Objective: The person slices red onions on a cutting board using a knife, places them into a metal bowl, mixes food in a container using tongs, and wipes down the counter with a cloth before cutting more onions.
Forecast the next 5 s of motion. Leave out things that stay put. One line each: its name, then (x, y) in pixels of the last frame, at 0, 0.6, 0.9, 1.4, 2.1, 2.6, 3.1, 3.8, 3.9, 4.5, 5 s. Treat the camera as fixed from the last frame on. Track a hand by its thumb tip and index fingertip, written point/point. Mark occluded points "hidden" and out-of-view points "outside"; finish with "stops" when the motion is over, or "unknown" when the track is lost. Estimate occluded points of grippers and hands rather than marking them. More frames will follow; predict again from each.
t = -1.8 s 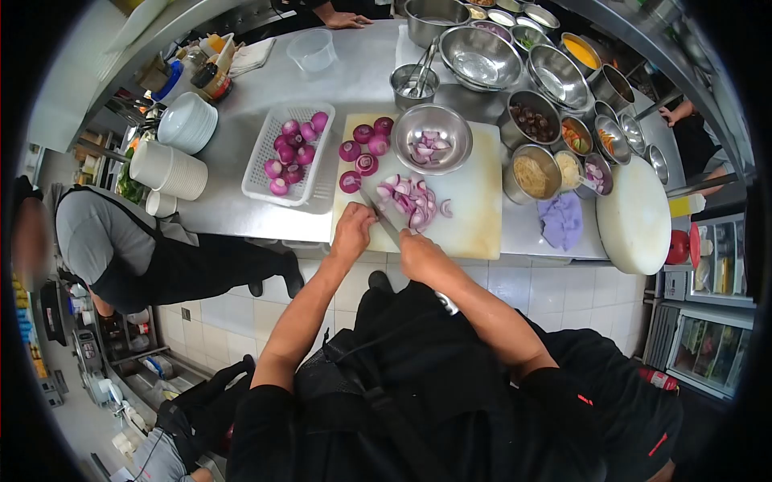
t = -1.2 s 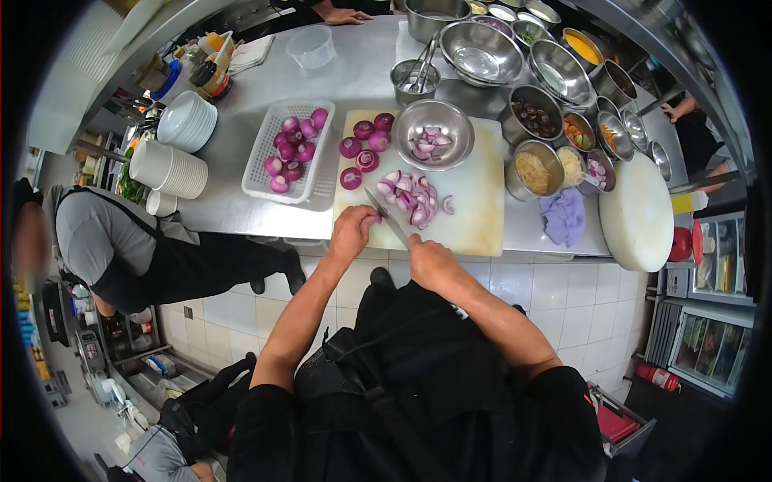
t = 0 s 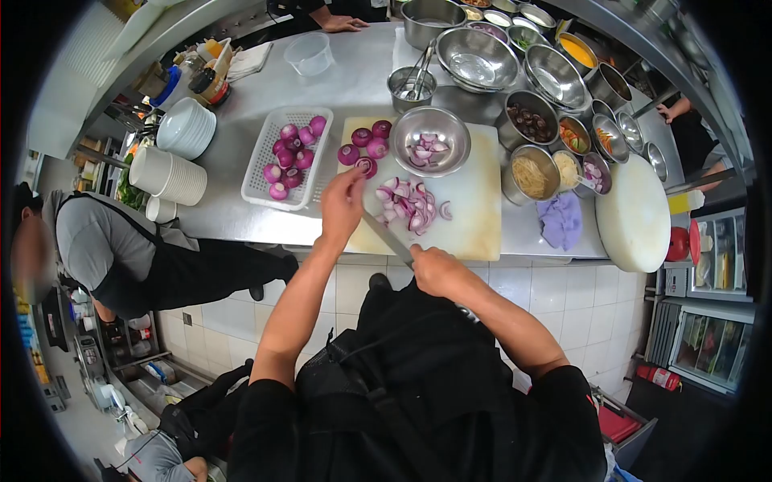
large chef's knife: (392, 241) (410, 234) (399, 229) (392, 230) (388, 231) (386, 232) (386, 232) (384, 234) (384, 235) (461, 226) (496, 233)
red onion piece: hidden (369, 196) (371, 219) (372, 218) (370, 220) (368, 222) (366, 223) hidden hidden hidden hidden
left hand: (361, 186)/(364, 173) (380, 203)/(375, 185) (378, 225)/(370, 215) (373, 221)/(372, 218) (369, 223)/(370, 221) (369, 225)/(369, 222) (367, 225)/(368, 223) (366, 227)/(367, 225) (366, 227)/(367, 224) (440, 253)/(447, 208) (421, 241)/(413, 183)
right hand: (423, 271)/(419, 254) (425, 254)/(428, 249) (420, 253)/(421, 242) (418, 259)/(415, 246) (412, 259)/(410, 249) (411, 265)/(411, 253) (411, 265)/(410, 252) (412, 268)/(410, 256) (410, 264)/(408, 253) (465, 248)/(461, 235) (509, 253)/(509, 257)

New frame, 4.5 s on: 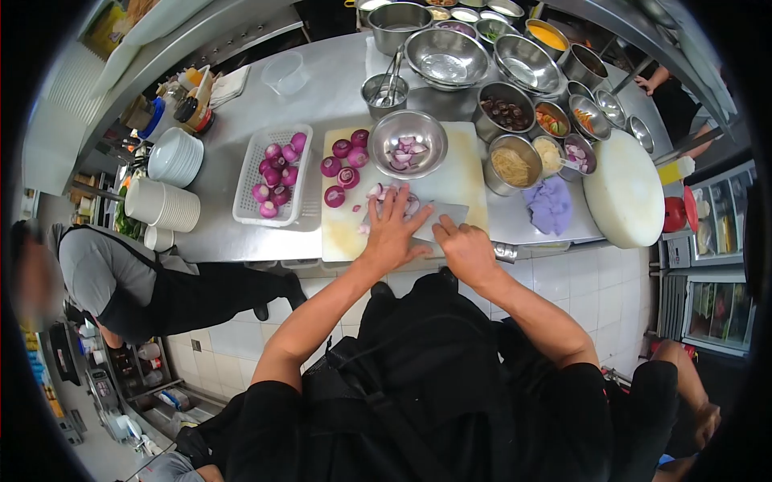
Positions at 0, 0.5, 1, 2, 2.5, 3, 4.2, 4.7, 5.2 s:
large chef's knife: (444, 223) (482, 226) (404, 268) (468, 225) (418, 238) (410, 236) (390, 233) (373, 227) (391, 228)
pile of red onion slices: (396, 204) (400, 210) (399, 221) (409, 147) stops
peeled red onion: (334, 196) (334, 196) (334, 196) (334, 196) (334, 196) (334, 196) (364, 219) stops
left hand: (428, 252)/(429, 206) (409, 242)/(395, 186) (414, 224)/(403, 201) (393, 186)/(390, 178) (393, 222)/(378, 193) (386, 153)/(380, 136) (364, 229)/(355, 209) (364, 228)/(358, 216) (369, 225)/(365, 211)
right hand: (450, 244)/(445, 231) (497, 244)/(498, 248) (409, 262)/(410, 269) (477, 240)/(475, 247) (431, 250)/(430, 256) (418, 239)/(428, 245) (415, 264)/(420, 256) (399, 256)/(399, 249) (419, 256)/(418, 244)

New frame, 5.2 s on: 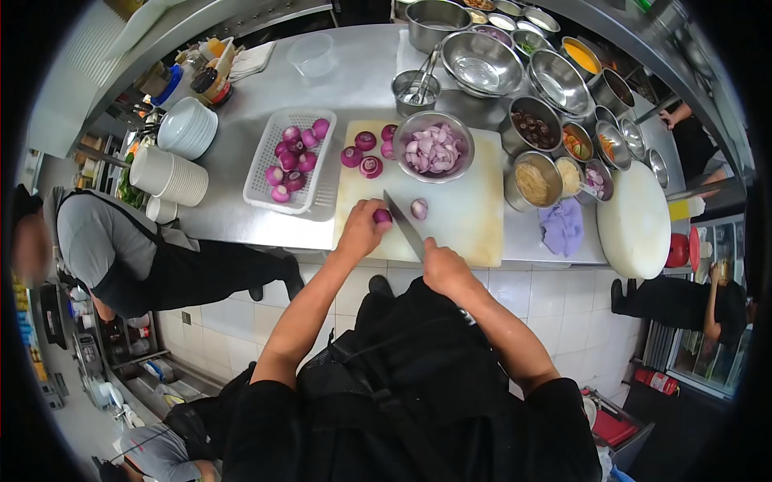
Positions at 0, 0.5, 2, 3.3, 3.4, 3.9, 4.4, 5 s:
large chef's knife: (408, 230) (402, 229) (409, 220) (393, 230) (394, 230) (399, 234) (393, 245) (403, 230)
red onion half: (419, 208) (419, 208) (419, 208) (419, 208) (419, 208) (419, 208) (419, 213) (381, 222)
left hand: (386, 224)/(383, 209) (381, 219)/(382, 214) (378, 219)/(378, 213) (378, 227)/(380, 227) (378, 227)/(380, 226) (376, 227)/(380, 224) (416, 214)/(426, 205) (376, 220)/(377, 211)
right hand: (432, 261)/(432, 250) (423, 261)/(424, 252) (426, 243)/(428, 234) (419, 262)/(417, 250) (422, 264)/(421, 253) (420, 258)/(424, 250) (412, 264)/(411, 251) (422, 256)/(424, 245)

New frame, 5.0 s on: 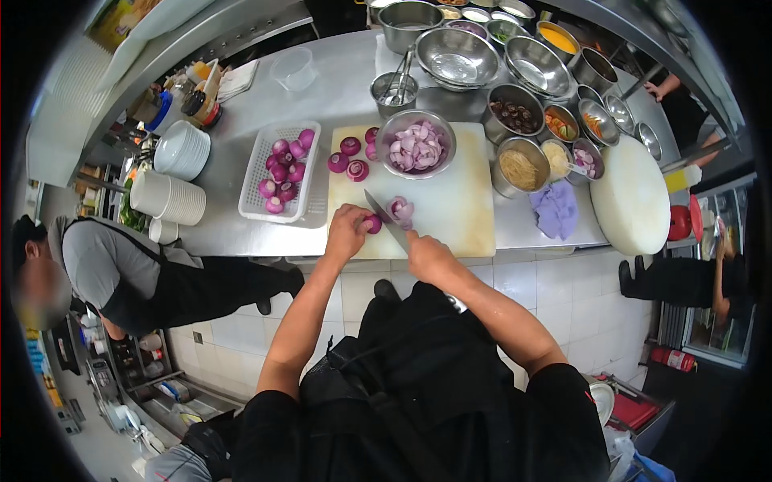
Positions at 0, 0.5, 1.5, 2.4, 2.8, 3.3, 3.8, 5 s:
large chef's knife: (392, 228) (387, 225) (381, 228) (381, 228) (383, 230) (378, 230) (378, 233) (455, 237)
left hand: (366, 221)/(367, 213) (369, 223)/(371, 216) (368, 225)/(370, 221) (366, 225)/(367, 222) (366, 225)/(365, 222) (362, 225)/(362, 223) (361, 224)/(361, 223) (418, 240)/(424, 206)
right hand: (413, 251)/(415, 240) (410, 254)/(409, 241) (404, 257)/(404, 246) (402, 249)/(403, 241) (406, 255)/(406, 244) (404, 261)/(401, 246) (406, 259)/(404, 249) (473, 262)/(465, 245)

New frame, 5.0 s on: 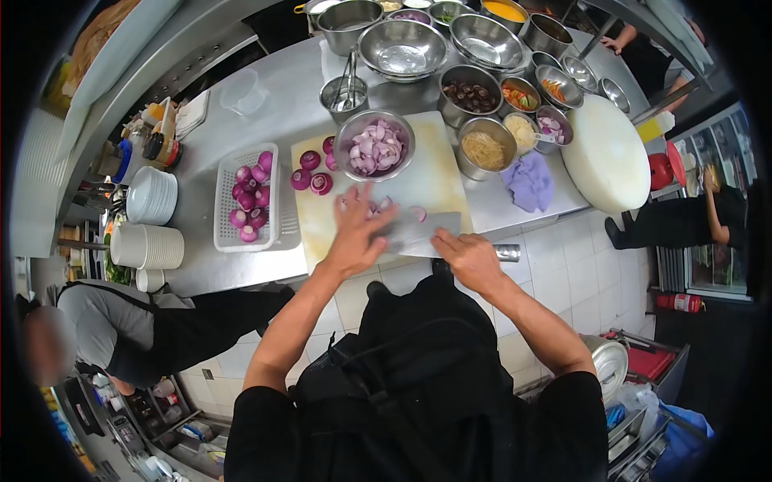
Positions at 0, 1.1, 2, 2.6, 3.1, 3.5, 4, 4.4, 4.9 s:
large chef's knife: (428, 234) (379, 271) (441, 224) (398, 239) (366, 238) (353, 228) (363, 231) (355, 231) (353, 230)
pile of red onion slices: (378, 211) (360, 219) (382, 144) hidden hidden hidden hidden hidden hidden
peeled red onion: (321, 183) (321, 183) (321, 183) (342, 218) (343, 226) (345, 223) (339, 229) stops
left hand: (391, 244)/(392, 208) (376, 220)/(362, 203) (366, 145)/(364, 140) (348, 227)/(341, 206) (345, 234)/(339, 220) (345, 234)/(338, 221) (340, 230)/(338, 220) stops
right hand: (452, 254)/(440, 239) (380, 268)/(383, 271) (459, 248)/(464, 253) (417, 264)/(424, 264) (404, 269)/(400, 257) (383, 256)/(381, 245) (392, 253)/(390, 241) (386, 254)/(382, 243) (384, 254)/(383, 244)

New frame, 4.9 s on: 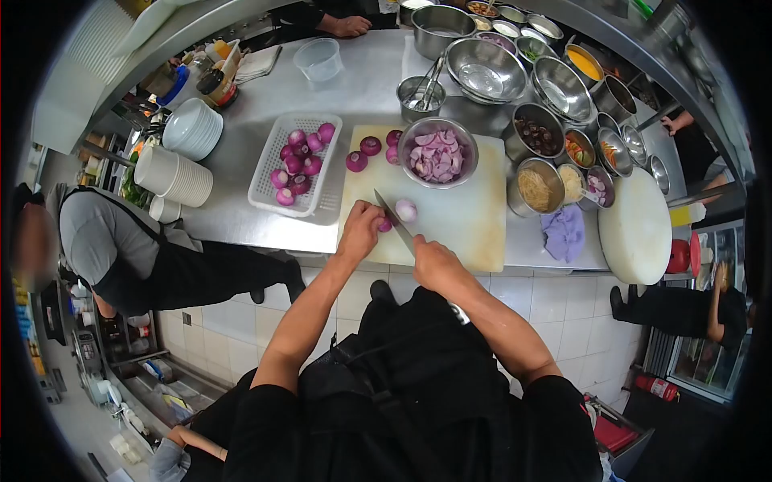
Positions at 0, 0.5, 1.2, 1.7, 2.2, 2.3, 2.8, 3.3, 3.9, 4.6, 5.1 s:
large chef's knife: (399, 227) (396, 226) (400, 229) (392, 228) (389, 227) (389, 226) (392, 230) (387, 244) (399, 229) (393, 226) (386, 224)
red onion half: (407, 210) (407, 210) (407, 210) (407, 210) (407, 210) (407, 210) (407, 210) (414, 209) (378, 222) stops
left hand: (379, 219)/(382, 214) (377, 220)/(380, 217) (380, 222)/(382, 218) (373, 220)/(373, 217) (372, 221)/(372, 219) (371, 221)/(372, 219) (372, 219)/(372, 218) (412, 215)/(420, 205) (371, 215)/(371, 207) (370, 219)/(373, 213) (369, 218)/(371, 214)
right hand: (423, 258)/(423, 249) (421, 261)/(421, 252) (418, 246)/(420, 237) (415, 259)/(415, 247) (412, 255)/(412, 247) (414, 254)/(414, 246) (417, 254)/(416, 241) (410, 268)/(406, 253) (420, 256)/(419, 240) (417, 259)/(415, 243) (408, 253)/(404, 236)

